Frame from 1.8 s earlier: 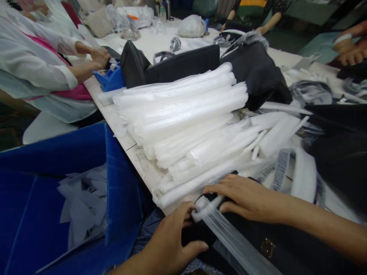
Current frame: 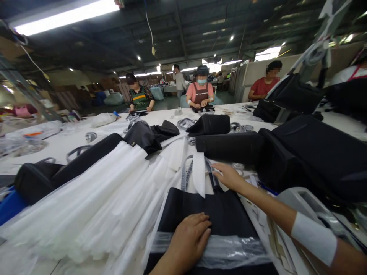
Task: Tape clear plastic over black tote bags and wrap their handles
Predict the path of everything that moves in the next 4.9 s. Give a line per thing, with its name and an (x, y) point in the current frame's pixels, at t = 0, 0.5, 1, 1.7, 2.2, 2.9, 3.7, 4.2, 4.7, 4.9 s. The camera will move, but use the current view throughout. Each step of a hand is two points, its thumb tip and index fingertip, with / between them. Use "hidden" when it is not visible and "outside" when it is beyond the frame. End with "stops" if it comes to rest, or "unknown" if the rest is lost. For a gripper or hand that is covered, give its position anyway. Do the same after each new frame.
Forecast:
black tote bag with gold clasp: (211, 237) (205, 233) (204, 229) (208, 224) (211, 240) (222, 273) (227, 272) (223, 263) (223, 265) (220, 260)
small white foam sheet: (198, 173) (199, 169) (159, 134) hidden hidden hidden hidden hidden hidden hidden
left hand: (208, 233)/(214, 224) (204, 180)/(197, 163) (169, 147)/(167, 133) (211, 140)/(210, 146) (217, 126)/(216, 124) (238, 126)/(237, 120) (243, 141)/(244, 135) (229, 132)/(232, 128) (241, 135)/(234, 134) (236, 138)/(235, 135)
right hand: (213, 171)/(209, 166) (207, 165)/(206, 159) (211, 167)/(208, 166) (218, 155)/(220, 148) (228, 151)/(221, 152) (252, 135)/(228, 142) (251, 143)/(233, 151) (240, 139)/(236, 144) (234, 141)/(230, 136) (245, 129)/(239, 135)

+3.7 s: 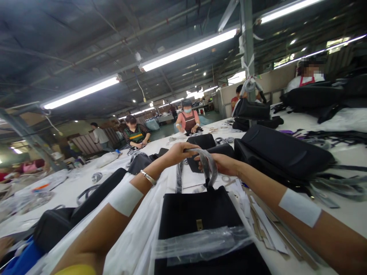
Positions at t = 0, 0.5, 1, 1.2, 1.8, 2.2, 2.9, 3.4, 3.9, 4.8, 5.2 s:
black tote bag with gold clasp: (202, 235) (202, 234) (202, 234) (202, 233) (203, 233) (202, 233) (201, 227) (206, 188) (207, 186) (204, 239) (203, 233)
left hand: (197, 153)/(201, 149) (191, 150)/(195, 146) (196, 150)/(196, 150) (197, 152)/(199, 150) (196, 150)/(199, 148) (199, 153)/(199, 153) (194, 173)/(193, 181) (197, 185)/(201, 189) (197, 186)/(201, 188) (187, 174)/(189, 181) (193, 177)/(195, 183)
right hand: (204, 153)/(198, 160) (199, 152)/(202, 156) (197, 154)/(196, 151) (202, 146)/(200, 149) (201, 152)/(199, 155) (201, 157)/(201, 149) (197, 162)/(192, 168) (177, 165)/(178, 162) (179, 157)/(180, 157) (212, 176)/(212, 184) (212, 185)/(206, 183)

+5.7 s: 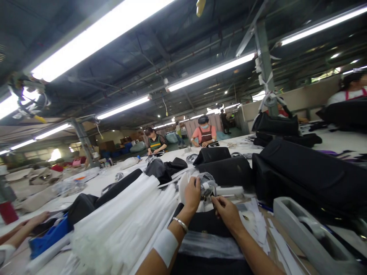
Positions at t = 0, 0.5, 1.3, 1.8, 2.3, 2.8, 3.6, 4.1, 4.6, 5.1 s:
black tote bag with gold clasp: (206, 244) (207, 248) (206, 260) stops
coiled plastic-wrapped strap: (206, 187) (216, 193) (219, 194) (219, 190) (213, 195) (209, 196) (204, 199) (203, 197) (209, 198) (210, 198)
white cardboard strip: hidden hidden hidden hidden hidden hidden (224, 187) (214, 208) (209, 208) (213, 213)
left hand: (199, 179)/(201, 184) (209, 186)/(211, 191) (209, 195)/(213, 193) (211, 196)/(211, 186) (206, 200)/(207, 194) (202, 204)/(203, 198) (198, 202)/(200, 198) (197, 202)/(199, 197) (203, 207)/(205, 199) (205, 208)/(206, 199)
right hand: (212, 198)/(212, 204) (213, 196)/(212, 199) (213, 195)/(208, 200) (214, 195)/(210, 193) (213, 198)/(213, 203) (248, 210)/(252, 209) (227, 192)/(229, 194) (218, 211)/(220, 216) (204, 209)/(203, 206) (206, 205)/(206, 204)

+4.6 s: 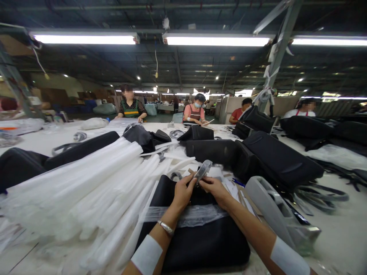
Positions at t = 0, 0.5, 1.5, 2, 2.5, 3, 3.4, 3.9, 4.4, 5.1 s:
piece of clear tape: hidden hidden hidden hidden hidden hidden hidden hidden (322, 257) (201, 181)
left hand: (196, 179)/(197, 172) (198, 179)/(198, 172) (199, 182)/(199, 179) (198, 183)/(199, 178) (198, 184)/(200, 175) (197, 181)/(194, 178) (200, 184)/(198, 181) stops
right hand: (198, 181)/(195, 178) (201, 177)/(198, 176) (201, 179)/(198, 177) (200, 180)/(199, 181) (202, 179)/(200, 176) (217, 187)/(213, 179) (304, 210)/(301, 218) (343, 228)/(330, 226) (318, 249)/(315, 245) (201, 182)/(202, 186)

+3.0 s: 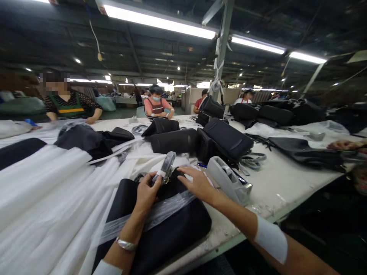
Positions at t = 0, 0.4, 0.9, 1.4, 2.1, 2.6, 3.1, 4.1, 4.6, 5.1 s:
black tote bag with gold clasp: (158, 219) (158, 219) (158, 219) (158, 219) (158, 219) (158, 219) (158, 219) (158, 219) (159, 211) (157, 213)
coiled plastic-wrapped strap: (166, 166) (169, 168) (168, 168) (169, 168) (173, 166) (171, 167) (169, 166) (167, 148) (166, 155) (165, 156)
white cardboard strip: (161, 174) (165, 175) (164, 175) (165, 174) (168, 173) (167, 174) (165, 173) (162, 144) (162, 147) (162, 150)
piece of clear tape: hidden hidden hidden (254, 204) (165, 175) hidden hidden hidden hidden hidden
left hand: (161, 176)/(159, 174) (164, 178)/(163, 175) (164, 178)/(162, 175) (164, 178)/(163, 174) (163, 180)/(163, 175) (163, 180)/(164, 175) (162, 178)/(162, 174) (143, 177)/(140, 167) (152, 175)/(153, 168) (117, 180)/(123, 179)
right hand: (180, 177)/(176, 169) (243, 175)/(242, 181) (262, 181)/(256, 182) (251, 200)/(250, 197) (165, 176)/(166, 179) (167, 179)/(168, 178) (165, 176)/(163, 173) (160, 152)/(159, 151) (159, 156)/(157, 153) (151, 176)/(148, 178)

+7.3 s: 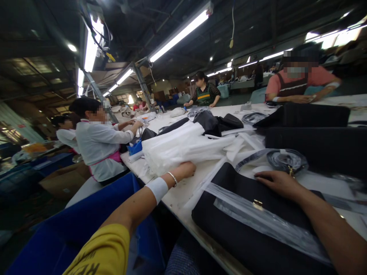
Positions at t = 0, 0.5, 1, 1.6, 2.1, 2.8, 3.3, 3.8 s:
brown hang tag: hidden hidden hidden (224, 140) (235, 142) (269, 179) (261, 172) (277, 190)
right hand: (258, 178)/(254, 178) (256, 175)/(251, 173) (256, 173)/(250, 171) (245, 164)/(239, 154) (252, 159)/(248, 156) (268, 154)/(261, 155) (268, 153)/(263, 155) (265, 170)/(263, 174)

